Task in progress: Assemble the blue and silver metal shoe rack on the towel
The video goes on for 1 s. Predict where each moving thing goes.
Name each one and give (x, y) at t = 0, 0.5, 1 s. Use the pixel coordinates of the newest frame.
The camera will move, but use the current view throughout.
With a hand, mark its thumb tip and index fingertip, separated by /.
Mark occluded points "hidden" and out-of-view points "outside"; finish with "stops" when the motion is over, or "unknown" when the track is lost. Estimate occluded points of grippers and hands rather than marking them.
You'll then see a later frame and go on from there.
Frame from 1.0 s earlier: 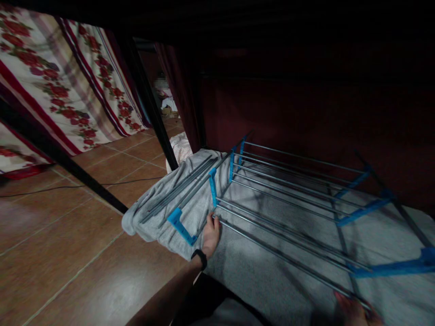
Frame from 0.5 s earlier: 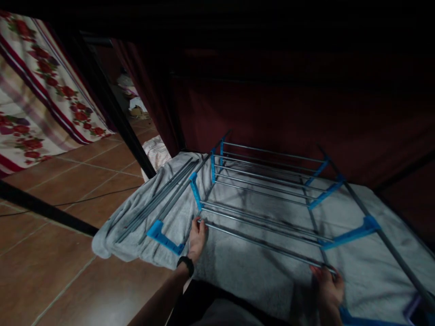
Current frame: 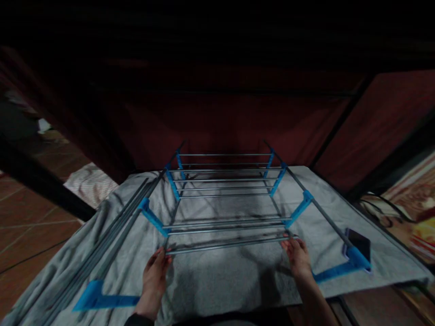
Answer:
silver metal rod: (231, 244) (227, 231) (230, 227)
left hand: (166, 252)/(163, 251) (168, 252)/(167, 250) (167, 242)/(164, 232)
right hand: (291, 239)/(296, 241) (293, 214)/(294, 216) (293, 211)/(293, 212)

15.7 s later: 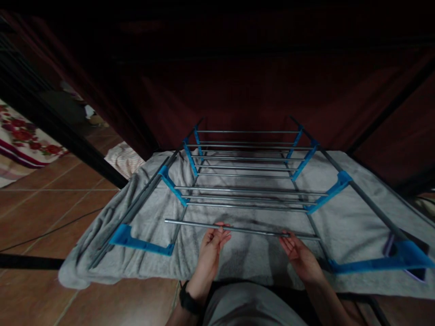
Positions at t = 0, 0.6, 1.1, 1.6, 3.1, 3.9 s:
silver metal rod: (241, 230) (239, 227) (229, 222) (205, 203) (237, 228) (247, 227)
left hand: (223, 230)/(222, 226) (225, 225)/(225, 221) (236, 224)/(234, 220) (235, 218)/(232, 206) (223, 233)/(234, 226) (193, 230)/(196, 226)
right hand: (291, 235)/(291, 234) (288, 236)/(287, 234) (280, 235)/(280, 234) (265, 239)/(259, 240) (280, 231)/(277, 229) (288, 231)/(286, 228)

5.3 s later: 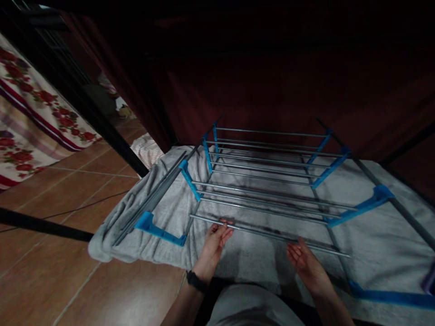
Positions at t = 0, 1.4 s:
silver metal rod: (266, 235) (258, 233)

